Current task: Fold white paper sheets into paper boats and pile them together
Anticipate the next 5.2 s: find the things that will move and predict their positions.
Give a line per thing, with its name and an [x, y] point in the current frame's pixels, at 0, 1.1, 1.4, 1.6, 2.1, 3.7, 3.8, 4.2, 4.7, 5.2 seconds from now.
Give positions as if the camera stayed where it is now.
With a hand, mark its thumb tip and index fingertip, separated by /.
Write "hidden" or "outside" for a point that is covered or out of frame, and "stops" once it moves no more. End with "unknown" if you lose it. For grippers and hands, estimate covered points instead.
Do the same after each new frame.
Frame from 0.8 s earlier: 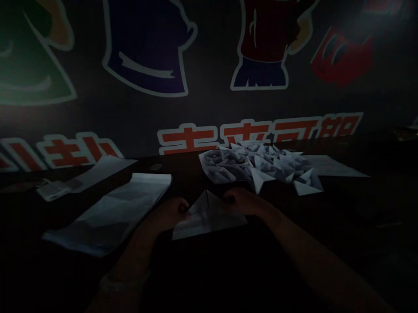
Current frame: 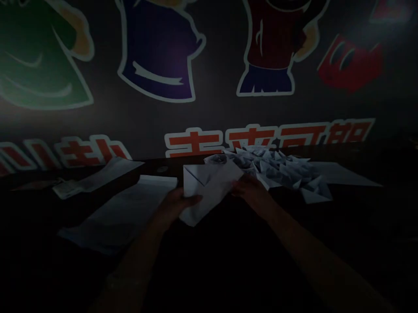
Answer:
white paper being folded into a boat: [208, 189] [212, 209] [214, 211] [215, 214] [217, 215] [222, 210] [221, 209] [216, 204] [210, 186] [210, 179]
left hand: [203, 199]/[202, 195] [211, 226]/[211, 222] [206, 221]/[202, 228] [203, 224]/[198, 231] [202, 227]/[205, 224] [211, 219]/[214, 214] unknown
right hand: [231, 184]/[230, 178] [227, 216]/[223, 220] [225, 219]/[228, 225] [229, 220]/[235, 225] [237, 221]/[233, 223] [236, 213]/[235, 208] [235, 212]/[232, 210] [229, 213]/[229, 207] [220, 206]/[217, 192] [226, 194]/[230, 196]

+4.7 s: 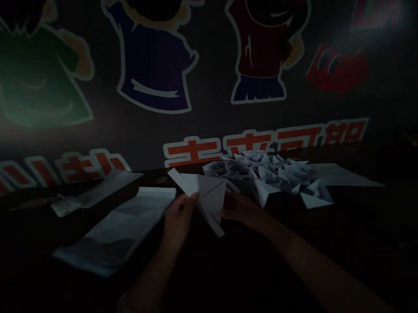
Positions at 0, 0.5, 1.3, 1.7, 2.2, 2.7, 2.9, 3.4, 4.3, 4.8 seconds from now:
white paper being folded into a boat: [208, 196] [208, 188] [244, 182] [246, 186] [236, 186] stops
left hand: [195, 194]/[195, 207] [194, 193]/[191, 209] [203, 202]/[204, 197] [206, 205]/[207, 200] [202, 203]/[206, 205] [202, 202]/[204, 202] [203, 203]/[207, 200] [202, 202]/[204, 201] [203, 199]/[207, 203] [209, 207]/[211, 210]
right hand: [218, 216]/[215, 201] [224, 203]/[229, 205] [230, 191]/[230, 192] [228, 196]/[227, 192] [228, 196]/[223, 195] [228, 194]/[225, 192] [230, 192]/[228, 190] [229, 193]/[226, 191] [224, 195]/[225, 194] [223, 197]/[224, 194]

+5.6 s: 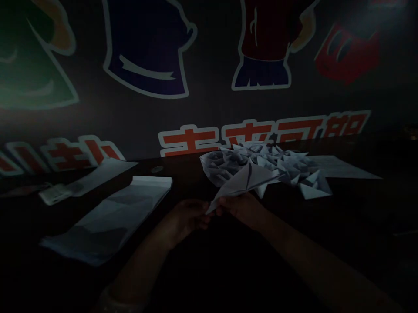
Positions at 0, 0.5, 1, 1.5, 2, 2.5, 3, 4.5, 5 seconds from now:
white paper being folded into a boat: [245, 182] [243, 177] [224, 172] [184, 185] [178, 193] [182, 215] [175, 188] [173, 188] [179, 181]
left hand: [212, 206]/[211, 210] [209, 203]/[211, 212] [200, 192]/[200, 198] [203, 190]/[203, 194] [200, 190]/[204, 198] [202, 200]/[203, 199] [198, 189]/[202, 197] [205, 198]/[208, 204] [206, 197]/[206, 200]
right hand: [219, 200]/[218, 204] [221, 193]/[221, 194] [246, 166]/[244, 170] [223, 184]/[219, 185] [224, 188]/[225, 182] [221, 190]/[223, 192] [221, 189]/[219, 181] [212, 206]/[214, 214] [213, 214]/[213, 215]

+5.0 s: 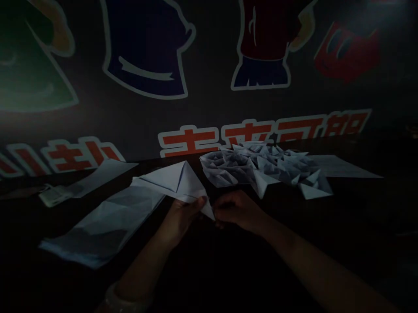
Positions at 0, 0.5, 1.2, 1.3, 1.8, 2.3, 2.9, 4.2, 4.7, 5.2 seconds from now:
white paper being folded into a boat: [178, 183] [181, 182] [202, 181] [205, 177] [203, 182] [212, 200] [209, 193] [227, 202] [214, 187] [212, 184]
left hand: [205, 198]/[206, 201] [205, 195]/[204, 200] [202, 191]/[205, 198] [200, 189]/[205, 195] [198, 191]/[204, 192] [195, 197]/[202, 194] [193, 197]/[194, 183] [218, 218]/[217, 219] [205, 205]/[208, 213] [194, 199]/[202, 217]
right hand: [212, 215]/[212, 216] [214, 202]/[212, 214] [213, 205]/[214, 209] [214, 203]/[215, 208] [212, 207]/[214, 211] [219, 197]/[216, 181] [226, 195]/[219, 188] unknown

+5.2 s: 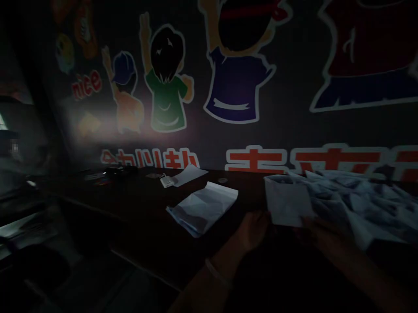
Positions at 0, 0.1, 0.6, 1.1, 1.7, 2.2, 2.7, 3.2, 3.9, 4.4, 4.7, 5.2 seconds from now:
white paper being folded into a boat: [289, 203] [285, 205] [269, 199] [276, 200] [285, 215] [285, 215] [272, 211] [293, 225] [293, 243] [285, 231] [289, 237] [288, 216]
left hand: [269, 211]/[274, 232] [270, 215]/[274, 226] [265, 205]/[266, 212] [281, 218]/[281, 219] [262, 204]/[263, 206] [266, 207]/[262, 196] [259, 197]/[257, 200] [280, 223]/[277, 210] [289, 238]/[288, 225] [278, 218]/[277, 217] [275, 211]/[274, 223] [280, 215]/[282, 218]

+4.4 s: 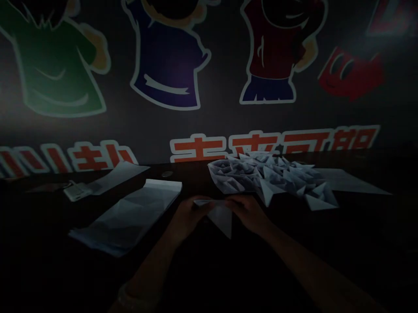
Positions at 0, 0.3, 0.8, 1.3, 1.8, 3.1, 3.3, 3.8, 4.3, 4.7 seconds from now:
white paper being folded into a boat: [219, 215] [223, 219] [221, 200] [219, 204] [214, 214] [224, 197] [223, 196] [226, 199] [229, 204] [226, 206]
left hand: [214, 204]/[214, 203] [211, 199]/[211, 209] [214, 202]/[218, 202] [212, 204]/[218, 202] [214, 212]/[221, 205] [222, 207]/[220, 210] [224, 208]/[223, 221] [224, 210]/[220, 227] [228, 218]/[226, 231] [229, 216]/[226, 232]
right hand: [223, 203]/[222, 208] [225, 201]/[224, 211] [230, 193]/[227, 203] [230, 197]/[225, 206] [222, 203]/[219, 202] [230, 202]/[224, 185] [229, 204]/[223, 187] [241, 183]/[228, 187] [226, 197]/[225, 199] [235, 191]/[225, 194]

